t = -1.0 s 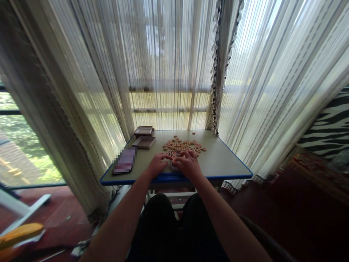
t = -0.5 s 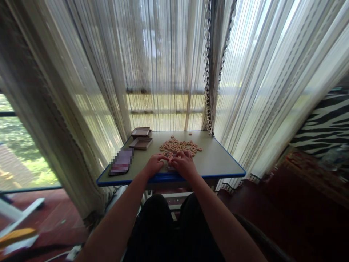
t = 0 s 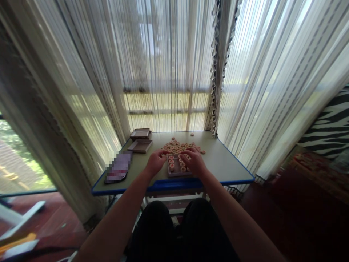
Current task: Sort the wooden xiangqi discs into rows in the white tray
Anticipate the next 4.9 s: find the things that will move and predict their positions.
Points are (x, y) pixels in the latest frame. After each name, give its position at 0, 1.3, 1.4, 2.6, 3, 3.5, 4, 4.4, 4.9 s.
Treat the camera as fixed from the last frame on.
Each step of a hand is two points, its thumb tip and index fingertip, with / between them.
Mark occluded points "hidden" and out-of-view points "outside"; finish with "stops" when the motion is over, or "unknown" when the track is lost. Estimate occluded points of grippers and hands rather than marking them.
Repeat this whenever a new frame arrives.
wooden xiangqi disc with red character: hidden hidden hidden hidden (190, 148) (189, 145) (190, 143) (189, 143) (183, 145)
left hand: (166, 156)/(169, 154) (188, 148)/(188, 148) (188, 149)/(189, 149) (190, 149)/(190, 148) (189, 149)/(191, 149) (190, 146)/(189, 145) (190, 144)/(190, 142) (189, 145)/(190, 142) (183, 147)/(182, 146)
right hand: (181, 156)/(180, 155) (191, 151)/(191, 150) (191, 150)/(191, 150) (190, 150)/(191, 149) (190, 150)/(191, 149) (191, 147)/(192, 145) (191, 143)/(192, 142) (191, 143)/(191, 143) (184, 147)/(185, 145)

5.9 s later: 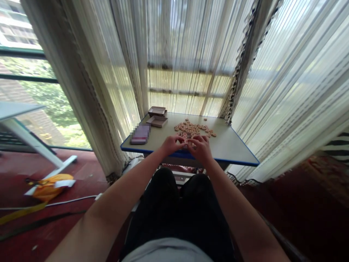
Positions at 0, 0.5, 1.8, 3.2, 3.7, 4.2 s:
left hand: (187, 144)/(185, 142) (186, 145)/(185, 141) (184, 144)/(185, 142) (178, 138)/(182, 138) (173, 122)/(176, 121) (190, 116)/(190, 117)
right hand: (189, 144)/(188, 140) (188, 145)/(188, 141) (187, 146)/(186, 145) (187, 142)/(188, 143) (191, 127)/(189, 127) (200, 123)/(198, 122)

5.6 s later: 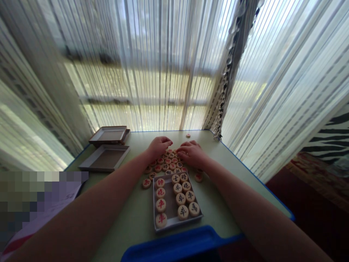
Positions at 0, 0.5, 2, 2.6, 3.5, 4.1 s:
left hand: (173, 142)/(173, 144) (175, 151)/(174, 149) (170, 147)/(173, 146) (178, 152)/(177, 153) (179, 147)/(180, 145) (180, 148)/(179, 144)
right hand: (179, 153)/(177, 152) (178, 151)/(175, 150) (180, 151)/(177, 150) (181, 151)/(179, 152) (181, 148)/(179, 147) (181, 147)/(180, 144)

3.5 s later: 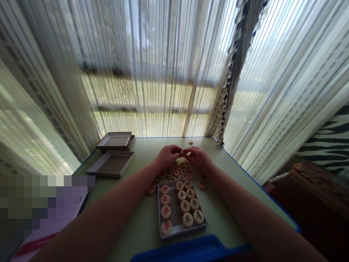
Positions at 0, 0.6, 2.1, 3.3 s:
wooden xiangqi disc: (183, 153) (182, 153) (182, 153) (166, 233)
left hand: (182, 154)/(183, 152) (183, 155)/(182, 152) (182, 155)/(183, 151) (167, 247)/(167, 225)
right hand: (184, 156)/(182, 154) (184, 154)/(183, 151) (184, 156)/(182, 153) (171, 241)/(169, 222)

